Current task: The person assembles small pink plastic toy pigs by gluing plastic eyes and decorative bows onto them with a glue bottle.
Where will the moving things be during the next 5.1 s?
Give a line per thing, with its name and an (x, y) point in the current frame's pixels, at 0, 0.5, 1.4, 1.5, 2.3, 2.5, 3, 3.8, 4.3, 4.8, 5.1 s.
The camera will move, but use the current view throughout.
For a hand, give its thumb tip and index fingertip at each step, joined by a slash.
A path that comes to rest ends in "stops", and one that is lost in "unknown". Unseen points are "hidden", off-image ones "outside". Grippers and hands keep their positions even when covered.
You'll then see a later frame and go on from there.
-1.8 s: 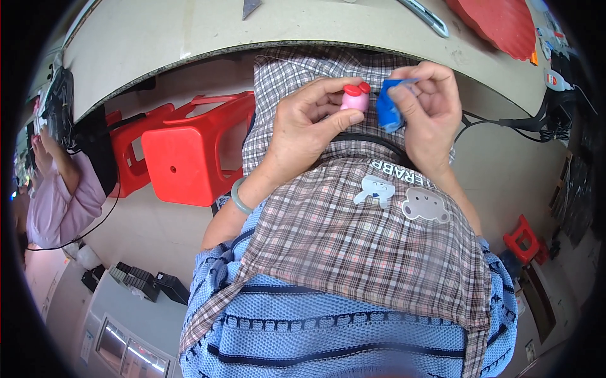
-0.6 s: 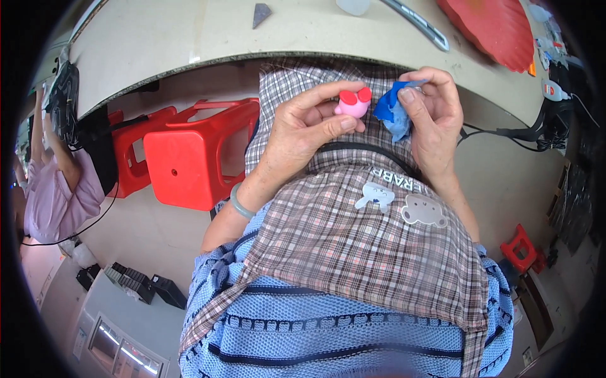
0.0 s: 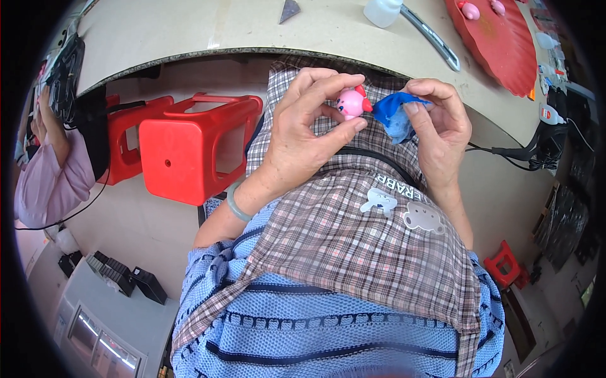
pink toy figure with red feet: (352, 102) (355, 108) (332, 95) (331, 95) (322, 88) (304, 89) (283, 79) (269, 80) (275, 83) (273, 88) (255, 81)
blue cloth: (395, 115) (384, 121) (366, 40) (352, 30) outside outside outside outside (229, 56) (230, 56) (221, 3)
left hand: (361, 122)/(361, 78) (361, 129)/(364, 83) (344, 111)/(341, 70) (343, 112)/(338, 69) (318, 100)/(322, 63) (292, 97)/(302, 62) (257, 89)/(279, 49) (265, 97)/(261, 51) (284, 94)/(275, 61) (271, 98)/(269, 67) (220, 86)/(250, 50)
right hand: (409, 103)/(411, 88) (385, 111)/(383, 100) (397, 42)/(377, 27) (382, 33)/(362, 11) (362, 62)/(342, 46) (351, 66)/(329, 55) (309, 15)/(289, 3) outside (282, 71)/(277, 63) (282, 73)/(281, 64) outside

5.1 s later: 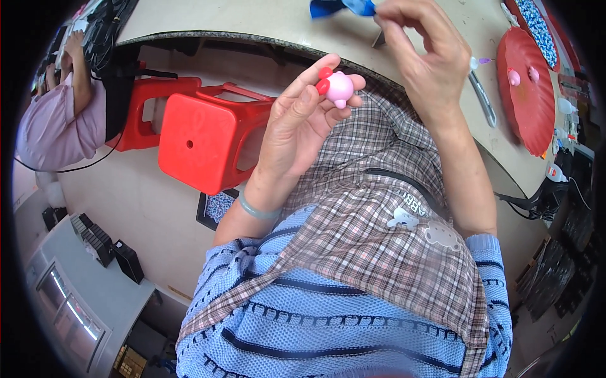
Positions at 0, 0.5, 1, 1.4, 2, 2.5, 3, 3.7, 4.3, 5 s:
pink toy figure with red feet: (337, 88) (352, 95) (389, 120) (404, 126) (404, 129) stops
metal utility knife: (482, 96) (482, 96) (473, 89) (463, 140) (429, 146) (423, 145) stops
left hand: (308, 82)/(335, 58) (316, 80)/(354, 66) (372, 115)/(393, 95) (394, 131)/(409, 100) (401, 137)/(411, 107) (401, 140)/(411, 111) stops
right hand: (389, 20)/(382, 8) (476, 108)/(478, 97) (472, 100)/(480, 86) (461, 147)/(456, 129) (426, 147)/(411, 146) (420, 145)/(408, 146) (419, 144)/(409, 145) (416, 146)/(413, 140) stops

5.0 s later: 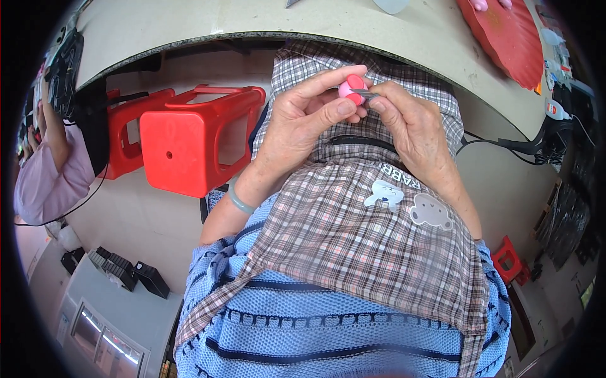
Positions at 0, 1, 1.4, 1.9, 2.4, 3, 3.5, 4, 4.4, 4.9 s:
right hand: (372, 103)/(370, 95) (376, 99)/(381, 101) (377, 101)/(375, 110) (378, 100)/(380, 107) (375, 104)/(378, 107) (373, 102)/(375, 99) (370, 103)/(373, 101) (378, 101)/(378, 103) (380, 102)/(383, 98) (374, 104)/(383, 108)

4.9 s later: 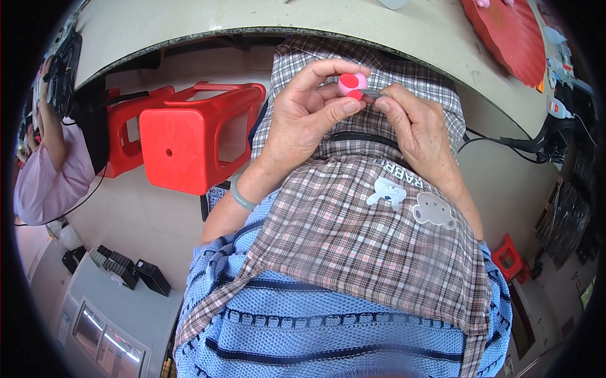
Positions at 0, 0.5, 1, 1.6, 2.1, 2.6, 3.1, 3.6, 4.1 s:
right hand: (376, 100)/(385, 104) (376, 98)/(386, 101) (379, 99)/(381, 105) (377, 98)/(384, 98) (373, 101)/(380, 102) (373, 100)/(377, 94) stops

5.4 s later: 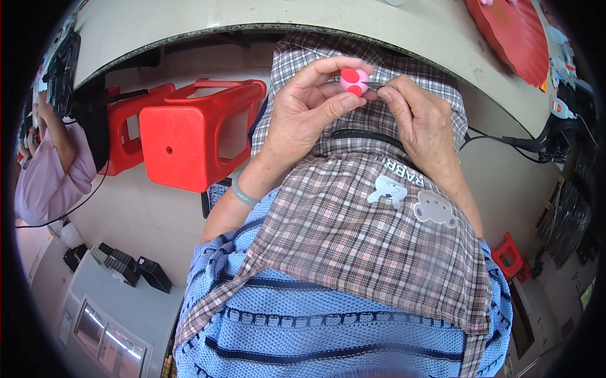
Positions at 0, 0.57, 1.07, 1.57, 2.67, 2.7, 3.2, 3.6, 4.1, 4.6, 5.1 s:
metal utility knife: (381, 85) (379, 86) (377, 87) (389, 89) (389, 90) (389, 90) (387, 88) (391, 90) (394, 89) (395, 89) (389, 90)
right hand: (378, 92)/(389, 96) (375, 93)/(389, 96) (373, 94)/(385, 98) (391, 89)/(390, 109) (387, 93)/(382, 75) (387, 94)/(381, 75) (383, 95)/(382, 74) (387, 95)/(381, 79) (391, 93)/(388, 77) (390, 91)/(389, 79) (386, 95)/(386, 75)

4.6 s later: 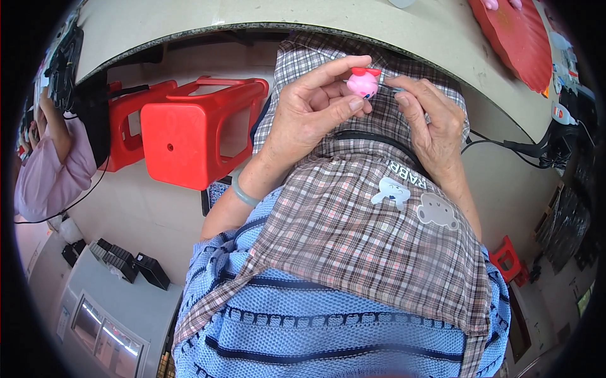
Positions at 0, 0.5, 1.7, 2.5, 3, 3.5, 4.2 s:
metal utility knife: (399, 92) (393, 93) (387, 87) (390, 91) (394, 93) (394, 96) (397, 92)
right hand: (394, 94)/(393, 82) (390, 98)/(390, 77) (387, 89)/(389, 85) (371, 97)/(385, 92) (371, 98)/(388, 91) (368, 98)/(385, 98) (376, 92)/(390, 90)

